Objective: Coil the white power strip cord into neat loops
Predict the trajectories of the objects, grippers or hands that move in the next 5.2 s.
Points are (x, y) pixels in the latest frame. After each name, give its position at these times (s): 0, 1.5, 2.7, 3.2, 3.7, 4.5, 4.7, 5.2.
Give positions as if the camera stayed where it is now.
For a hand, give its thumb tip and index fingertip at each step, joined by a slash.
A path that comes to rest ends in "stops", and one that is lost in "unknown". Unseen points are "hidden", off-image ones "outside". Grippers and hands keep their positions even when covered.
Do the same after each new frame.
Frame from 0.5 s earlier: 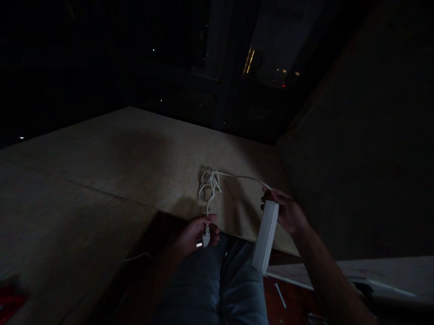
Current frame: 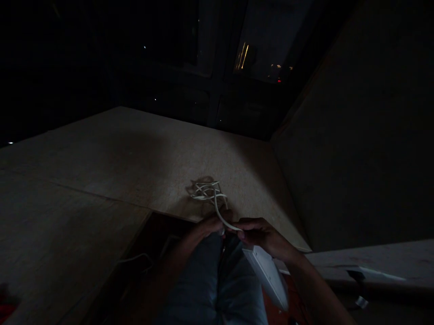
white power strip with cord: (266, 274) (333, 297) (338, 259) (331, 279) (293, 301) (247, 256) (245, 226) (229, 173)
left hand: (234, 217)/(232, 223) (200, 193)/(200, 200) (144, 174)/(140, 172) (166, 181)/(165, 176) (185, 199)/(182, 186) (215, 224)/(212, 219) (214, 209)/(213, 213) (209, 206)/(214, 207)
right hand: (238, 236)/(226, 232) (289, 256)/(277, 261) (341, 210)/(344, 208) (316, 208)/(310, 197) (262, 232)/(249, 216) (197, 212)/(189, 208) (201, 189)/(196, 188) (177, 189)/(176, 188)

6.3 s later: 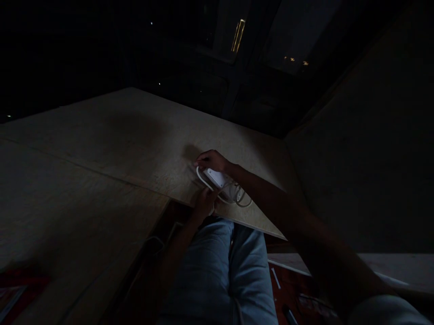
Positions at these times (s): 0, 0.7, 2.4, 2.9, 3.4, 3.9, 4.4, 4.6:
white power strip with cord: (215, 177) (232, 184) (277, 181) (293, 186) (257, 187) (230, 177) (198, 172) (184, 170)
left hand: (219, 189)/(218, 194) (226, 192)/(225, 194) (206, 175)/(199, 168) (187, 165)/(183, 161) unknown
right hand: (194, 165)/(197, 168) (222, 156)/(224, 159) (295, 191)/(292, 183) (304, 193)/(302, 193) (261, 195)/(262, 196) (218, 190)/(226, 188) (195, 185)/(196, 187) (181, 190)/(182, 187)

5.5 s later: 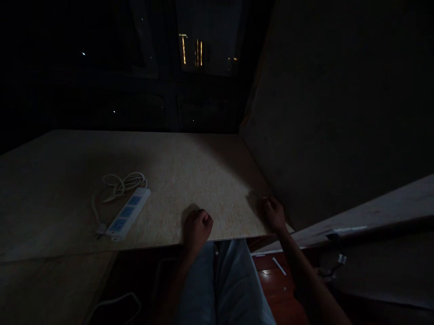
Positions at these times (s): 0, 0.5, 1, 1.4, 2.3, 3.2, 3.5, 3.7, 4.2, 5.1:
left hand: (208, 217)/(206, 222) (207, 218)/(203, 227) (205, 219)/(204, 225) (205, 217)/(205, 221) (207, 217)/(207, 218) (215, 220)/(214, 223) (215, 222)/(214, 225) (213, 223)/(212, 227) (210, 222)/(210, 224) (210, 217)/(211, 220)
right hand: (265, 199)/(262, 201) (274, 199)/(271, 198) (274, 200)/(270, 198) (275, 201)/(271, 199) (266, 205)/(264, 203) (269, 204)/(273, 205) unknown

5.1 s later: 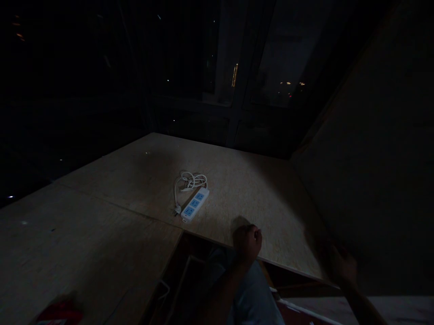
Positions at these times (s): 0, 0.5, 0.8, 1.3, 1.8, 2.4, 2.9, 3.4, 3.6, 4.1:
white power strip with cord: (195, 204) (195, 204) (195, 204) (201, 196) (229, 208) (228, 220) (208, 205) stops
left hand: (257, 231)/(257, 235) (257, 234)/(257, 237) (254, 231)/(253, 233) (204, 201)/(197, 195) (233, 214)/(227, 205) (223, 225)/(234, 214) (205, 214)/(216, 201) (251, 210)/(258, 201) (248, 199)/(250, 191) (249, 188)/(252, 189)
right hand: (327, 243)/(325, 243) (328, 243)/(327, 246) (322, 243)/(323, 244) (313, 231)/(311, 231) (295, 219)/(291, 219) (270, 200)/(269, 198) (252, 194)/(250, 196) (253, 195)/(251, 197) (253, 195)/(252, 197) (253, 197)/(254, 199)

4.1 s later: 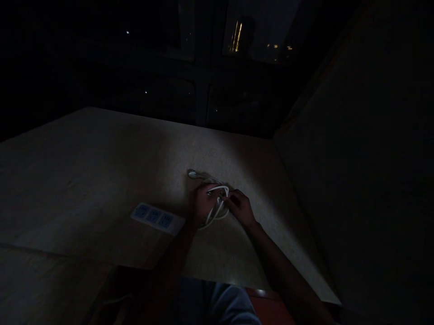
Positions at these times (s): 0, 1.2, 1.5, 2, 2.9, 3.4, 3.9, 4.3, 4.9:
white power strip with cord: (157, 218) (156, 219) (154, 220) (152, 220) (154, 217) (158, 213) (160, 213) (131, 202) (123, 189)
left hand: (218, 188)/(222, 187) (218, 188)/(216, 186) (215, 186)/(214, 184) (209, 183)/(208, 182) (218, 188)/(218, 189) (215, 204)/(216, 191) (215, 244)/(220, 230) (164, 228)/(172, 222) (179, 209)/(182, 200)
right hand: (224, 198)/(226, 199) (229, 200)/(226, 196) (235, 199)/(231, 195) (250, 190)/(249, 191) (252, 187)/(255, 187) (249, 186)/(248, 184) (254, 187)/(255, 184) (262, 186)/(262, 188) (252, 217)/(244, 217)

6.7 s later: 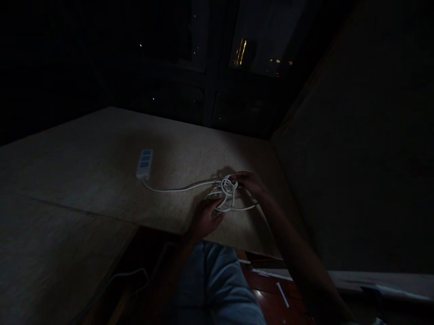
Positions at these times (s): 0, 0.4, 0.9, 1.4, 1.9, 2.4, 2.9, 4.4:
left hand: (222, 213)/(223, 199) (216, 208)/(219, 199) (208, 196)/(205, 195) (211, 198)/(208, 197) (218, 206)/(221, 200) (227, 223)/(236, 217) (230, 223)/(232, 221) (215, 207)/(216, 196)
right hand: (232, 177)/(233, 178) (236, 175)/(236, 175) (248, 208)/(240, 202) (225, 235)/(220, 226) (281, 211)/(278, 194) (312, 221)/(320, 213) (267, 229)/(271, 214) (235, 216)/(237, 209)

